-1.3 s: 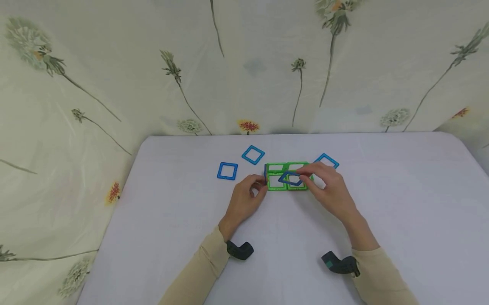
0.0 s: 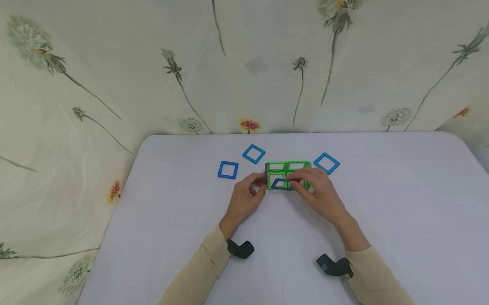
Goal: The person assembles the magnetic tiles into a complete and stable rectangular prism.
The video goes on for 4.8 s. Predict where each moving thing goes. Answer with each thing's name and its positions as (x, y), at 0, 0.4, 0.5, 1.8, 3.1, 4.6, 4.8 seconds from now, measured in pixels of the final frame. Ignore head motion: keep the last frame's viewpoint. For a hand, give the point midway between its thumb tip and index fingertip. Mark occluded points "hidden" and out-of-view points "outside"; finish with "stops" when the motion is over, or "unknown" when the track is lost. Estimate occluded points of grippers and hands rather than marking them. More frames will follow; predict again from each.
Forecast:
right hand: (297, 182) (295, 183) (295, 183) (292, 185) (291, 183) (312, 173) (322, 169)

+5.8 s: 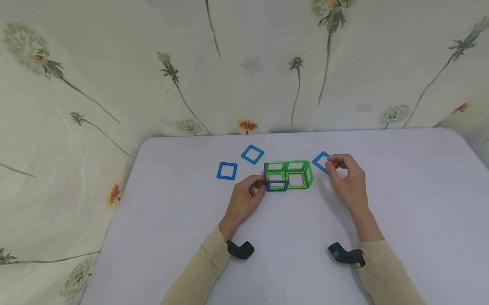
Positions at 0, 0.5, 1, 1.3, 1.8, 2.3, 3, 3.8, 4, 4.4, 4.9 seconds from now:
right hand: (334, 162) (335, 161) (329, 167) (328, 170) (329, 171) (330, 172) (335, 169) (349, 161) stops

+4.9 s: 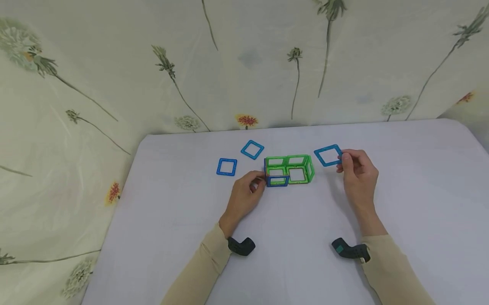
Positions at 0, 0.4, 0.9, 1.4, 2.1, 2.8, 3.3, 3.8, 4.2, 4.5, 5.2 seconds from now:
light blue square magnetic tile: (329, 155) (326, 156) (318, 161) (310, 168) (304, 172) (302, 175) (302, 176) (301, 178) stops
right hand: (348, 154) (345, 153) (335, 156) (326, 161) (320, 167) (317, 170) (316, 171) (314, 172) stops

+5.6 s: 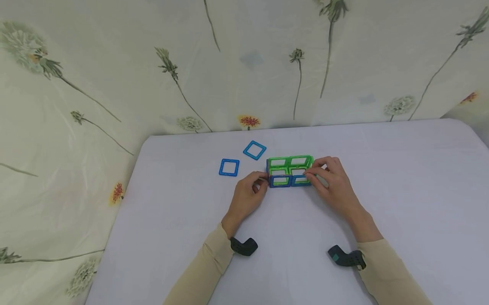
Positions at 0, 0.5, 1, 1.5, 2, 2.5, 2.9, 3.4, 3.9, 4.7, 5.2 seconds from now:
left hand: (276, 179) (276, 179) (276, 179) (276, 178) (276, 179) (276, 180) (276, 179) (263, 171) (247, 165) (243, 165) (248, 166)
right hand: (313, 175) (305, 176) (301, 177) (301, 177) (325, 168) (323, 172) (319, 182) stops

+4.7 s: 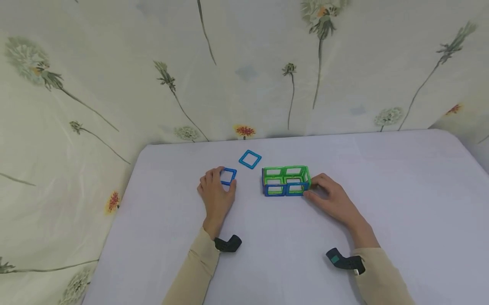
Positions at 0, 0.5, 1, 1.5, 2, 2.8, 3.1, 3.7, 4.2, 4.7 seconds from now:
blue square magnetic tile: (226, 175) (231, 174) (239, 171) (245, 171) (254, 173) (269, 173) (275, 173) (281, 174) (287, 173) (293, 175)
left hand: (239, 173) (243, 173) (251, 172) (257, 174) (266, 176) (280, 176) (286, 176) (292, 176) (297, 175) (302, 176)

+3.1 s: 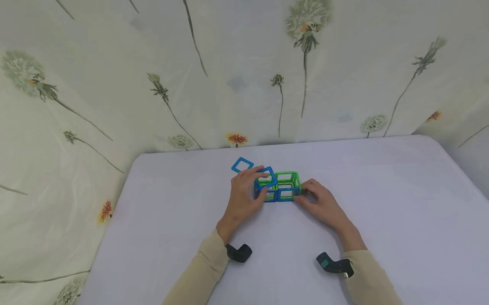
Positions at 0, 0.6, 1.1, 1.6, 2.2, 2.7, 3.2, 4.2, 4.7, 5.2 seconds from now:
blue square magnetic tile: (265, 178) (271, 179) (277, 178) (283, 180) (287, 178) stops
left hand: (276, 181) (282, 181) (287, 180) (292, 181) (296, 180) (298, 181) (297, 185) (296, 187) (298, 182) (293, 173)

